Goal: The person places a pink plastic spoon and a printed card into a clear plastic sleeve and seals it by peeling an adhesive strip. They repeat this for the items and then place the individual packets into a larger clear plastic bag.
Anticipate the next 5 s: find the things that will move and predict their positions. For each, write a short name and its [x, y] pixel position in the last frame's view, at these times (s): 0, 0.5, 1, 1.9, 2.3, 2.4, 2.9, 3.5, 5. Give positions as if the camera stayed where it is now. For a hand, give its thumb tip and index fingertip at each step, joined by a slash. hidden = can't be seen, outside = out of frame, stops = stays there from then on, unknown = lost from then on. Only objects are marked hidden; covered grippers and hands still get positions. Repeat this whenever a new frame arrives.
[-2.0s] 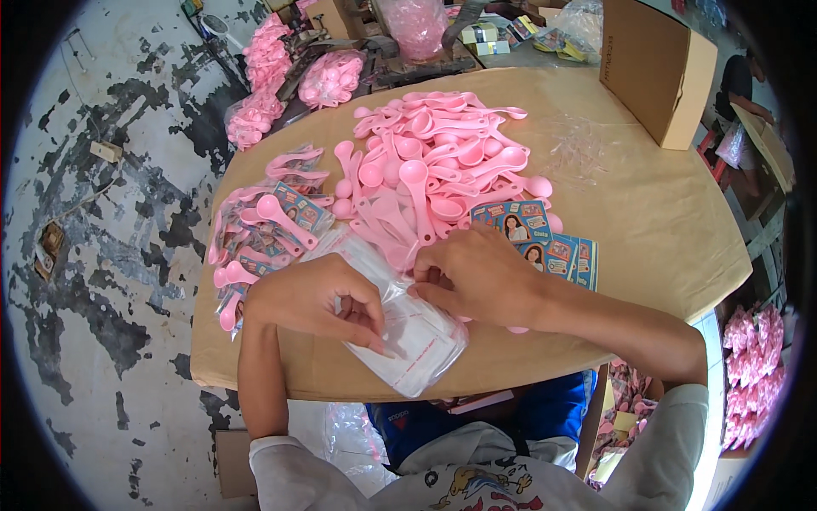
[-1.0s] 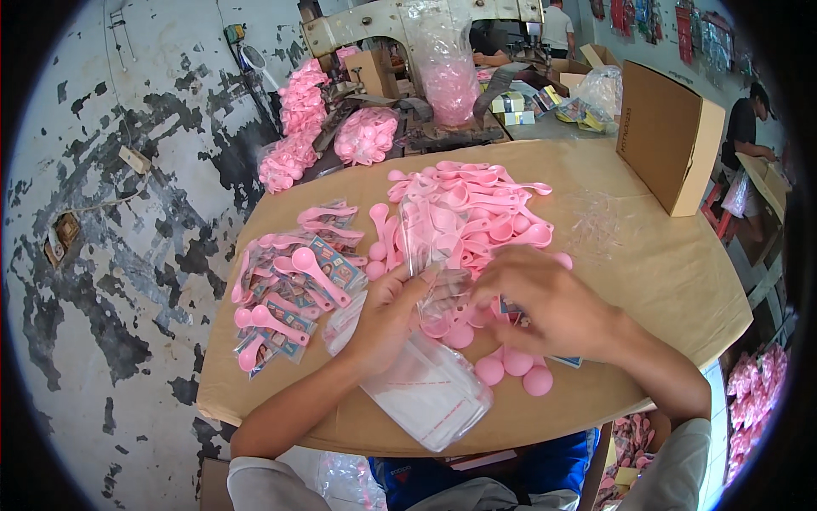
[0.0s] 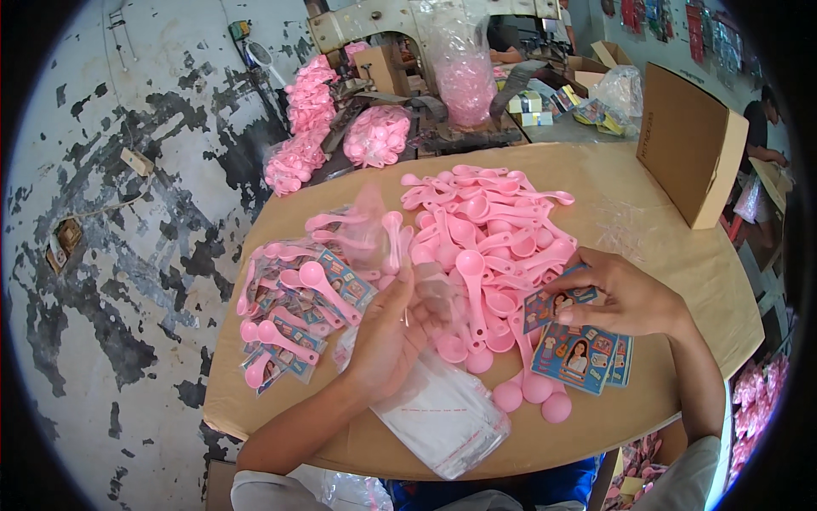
clear plastic sleeve: [393, 262] [383, 299] [393, 299] [426, 334] [485, 353] [492, 378] [412, 437] [387, 398] [530, 330]
blue printed card: [562, 301] [538, 257] [507, 312] [491, 334] [474, 350] [465, 376] [359, 453] [346, 422] [542, 381]
pink plastic spoon: hidden hidden hidden hidden hidden hidden hidden [543, 302] [518, 327]
left hand: [405, 270]/[435, 265] [432, 276]/[441, 266] [449, 294]/[453, 280] [481, 327]/[483, 302] [478, 352]/[482, 289] [447, 375]/[458, 318] [430, 448]/[376, 409] [408, 405]/[365, 378] [536, 353]/[549, 331]
right hand: [563, 317]/[552, 285] [553, 286]/[542, 275] [531, 321]/[519, 313] [522, 339]/[509, 325] [513, 364]/[498, 352] [508, 379]/[493, 367] [538, 296]/[532, 274] [581, 264]/[577, 277] [548, 284]/[541, 253]

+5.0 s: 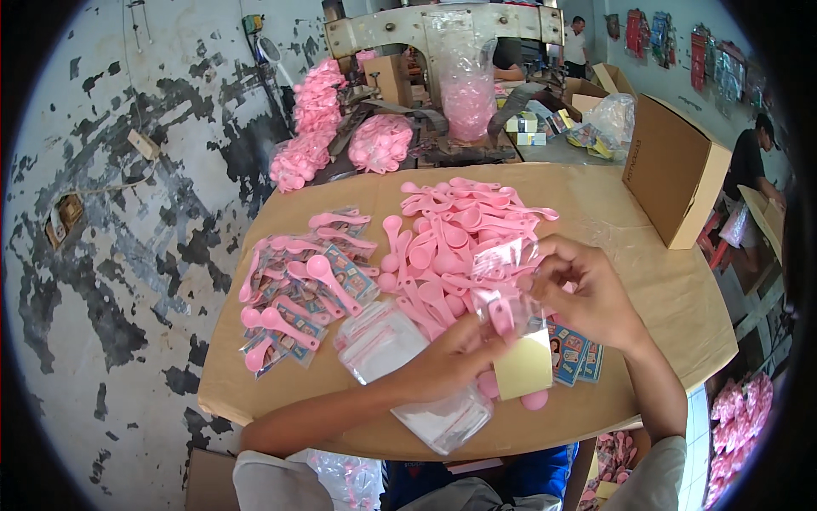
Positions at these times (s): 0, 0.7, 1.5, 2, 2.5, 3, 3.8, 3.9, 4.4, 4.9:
clear plastic sleeve: [513, 319] [488, 384] [484, 373] [481, 354] [466, 344] [472, 346] [477, 358] [478, 359] [458, 312] [355, 266]
blue printed card: [522, 364] [477, 412] [472, 406] [469, 390] [459, 370] [471, 366] [477, 371] [478, 372] [461, 325] [354, 258]
pink plastic spoon: [503, 317] [493, 362] [486, 348] [472, 335] [458, 323] [465, 320] [471, 329] [471, 329] [441, 281] [353, 264]
thin adhesive backing strip: hidden hidden [490, 303] [645, 270] hidden hidden hidden hidden hidden hidden
left hand: [518, 339]/[529, 323] [487, 351]/[492, 312] [483, 345]/[486, 295] [464, 318]/[474, 297] [452, 291]/[466, 289] [459, 295]/[474, 293] [457, 318]/[468, 320] [451, 322]/[465, 322] [447, 305]/[419, 287] [408, 297]/[394, 288]
right hand: [529, 280]/[526, 255] [509, 328]/[504, 304] [507, 311]/[510, 290] [639, 230]/[627, 229] [518, 302]/[507, 289] [491, 315]/[477, 303] [527, 321]/[499, 322] [528, 321]/[501, 323] [524, 312]/[507, 313] [457, 354]/[473, 351]

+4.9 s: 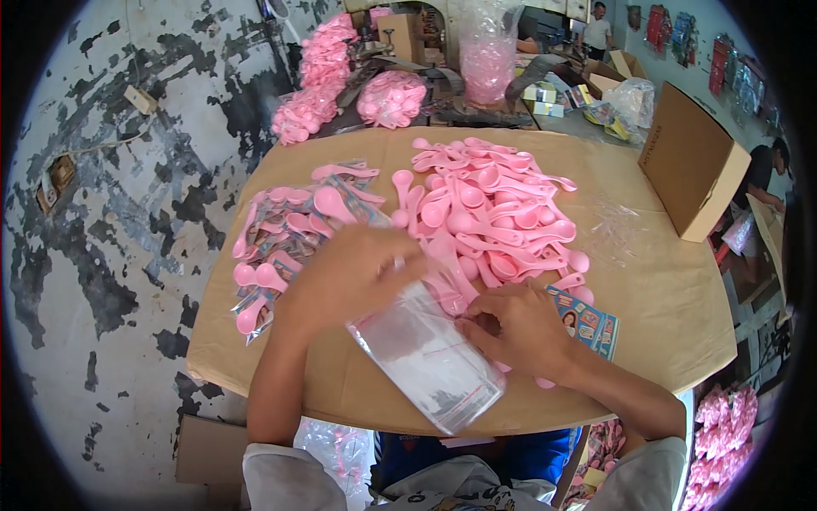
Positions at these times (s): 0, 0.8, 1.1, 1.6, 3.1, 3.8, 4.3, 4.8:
clear plastic sleeve: [419, 342] [459, 230] [437, 224] [438, 292] [384, 224] [434, 248] [494, 323] [438, 251]
blue printed card: [577, 319] [570, 320] [564, 296] [514, 305] [502, 286] [488, 277] [460, 318] [394, 249]
left hand: [417, 259]/[402, 249] [457, 246]/[472, 247] [437, 225]/[461, 235] [490, 302]/[508, 289] [458, 244]/[462, 230] [485, 274]/[494, 264] [532, 348]/[539, 290] [469, 265]/[453, 211]
right hand: [466, 325]/[482, 322] [563, 322]/[566, 296] [575, 298]/[576, 281] [519, 307]/[502, 285] [517, 291]/[511, 283] [513, 294]/[500, 281] [501, 313]/[513, 321] [560, 209]/[561, 201]

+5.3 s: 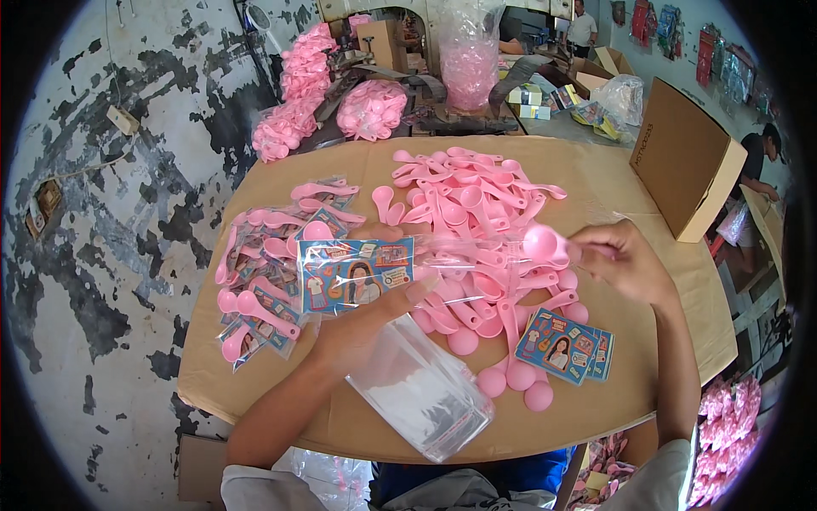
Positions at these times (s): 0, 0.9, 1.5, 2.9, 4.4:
clear plastic sleeve: [408, 271] [500, 291] [500, 306] [549, 338] [497, 354]
blue printed card: [356, 275] [450, 291] [486, 331] [508, 374] [515, 365]
pink plastic spoon: [564, 249] [515, 314] [505, 287] [538, 351] [489, 329]
left hand: [423, 287]/[398, 229] [465, 305]/[464, 265] [496, 346]/[501, 286] [461, 295]/[475, 276] [473, 305]/[487, 294]
right hand: [578, 246]/[568, 241] [554, 305]/[558, 290] [530, 249]/[531, 228] [616, 232]/[615, 244] [489, 305]/[481, 289]

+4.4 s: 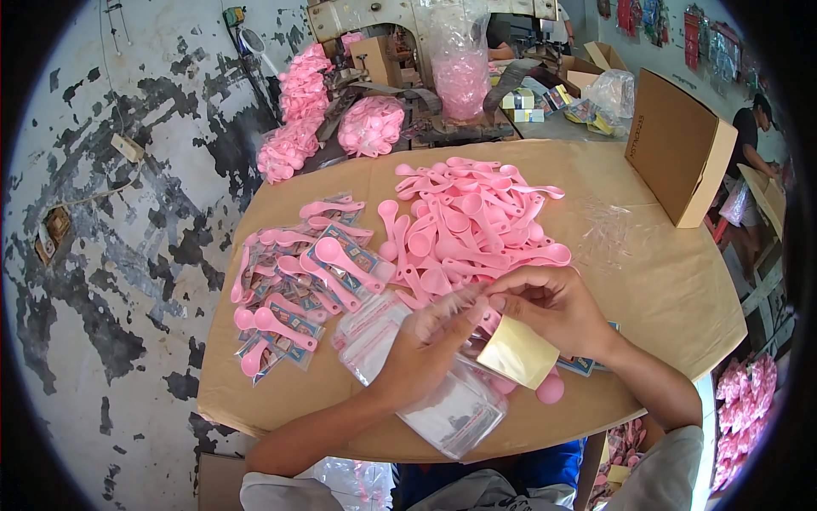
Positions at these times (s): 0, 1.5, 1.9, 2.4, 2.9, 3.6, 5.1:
clear plastic sleeve: [500, 342] [461, 346] [453, 339] [347, 269] [351, 257] stops
blue printed card: [518, 353] [459, 355] [451, 348] [341, 260] [349, 251] stops
pink plastic spoon: [492, 321] [467, 312] [465, 298] [350, 266] [348, 256] stops
clear plastic sleeve: hidden hidden [415, 385] [415, 385] [420, 378] [452, 291] [418, 300]
blue printed card: [574, 360] [574, 360] [574, 360] [574, 360] [574, 360] [574, 360] [535, 244]
left hand: [478, 303]/[492, 293] [438, 307]/[454, 307] [454, 320]/[435, 296] [340, 264]/[336, 224] [396, 319]/[397, 311] [441, 286]/[457, 272] [403, 264]/[422, 261]
right hand: [494, 303]/[485, 289] [525, 310]/[494, 310] [520, 310]/[497, 315] [468, 382]/[484, 363] [494, 349]/[492, 341] [566, 329]/[566, 300] [546, 253]/[537, 245]

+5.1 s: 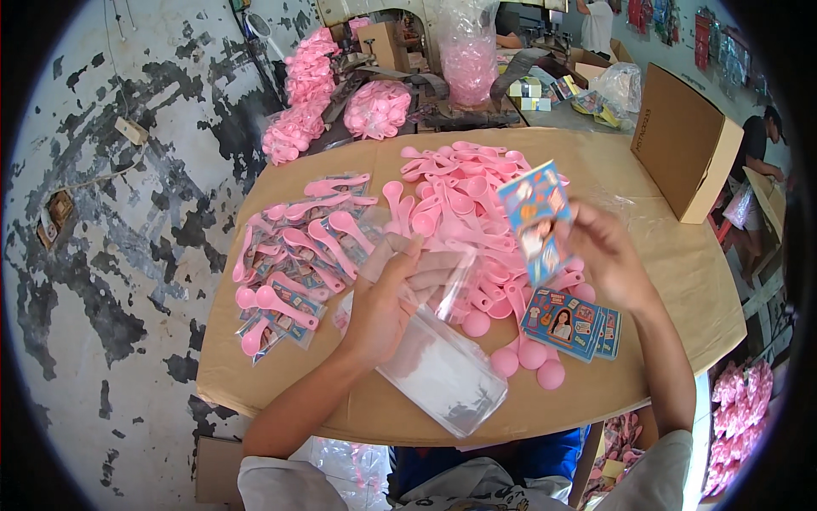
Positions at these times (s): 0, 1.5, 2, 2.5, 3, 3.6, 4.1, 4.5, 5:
clear plastic sleeve: [421, 275] [429, 267] [463, 290] [411, 263] [408, 259] [437, 265] [516, 249] [536, 305] [509, 318]
blue printed card: [540, 222] [474, 275] [454, 288] [377, 267] [377, 260] [397, 269] [496, 253] [525, 315] [511, 349]
pink plastic spoon: hidden hidden hidden [532, 192] [575, 178] [505, 258] [545, 258] [531, 316] [500, 303]
left hand: [407, 241]/[426, 238] [451, 265]/[457, 248] [447, 272]/[465, 238] [445, 283]/[424, 230] [437, 267]/[417, 224] [411, 273]/[419, 227] [398, 230]/[413, 217] [526, 352]/[515, 267] [486, 309]/[513, 289]
right hand: [551, 235]/[542, 226] [501, 286]/[489, 278] [495, 298]/[478, 281] [542, 191]/[535, 195] [567, 181]/[568, 177] [545, 226]/[507, 256] [576, 243]/[571, 243] [557, 284]/[553, 265] [529, 268]/[529, 224]

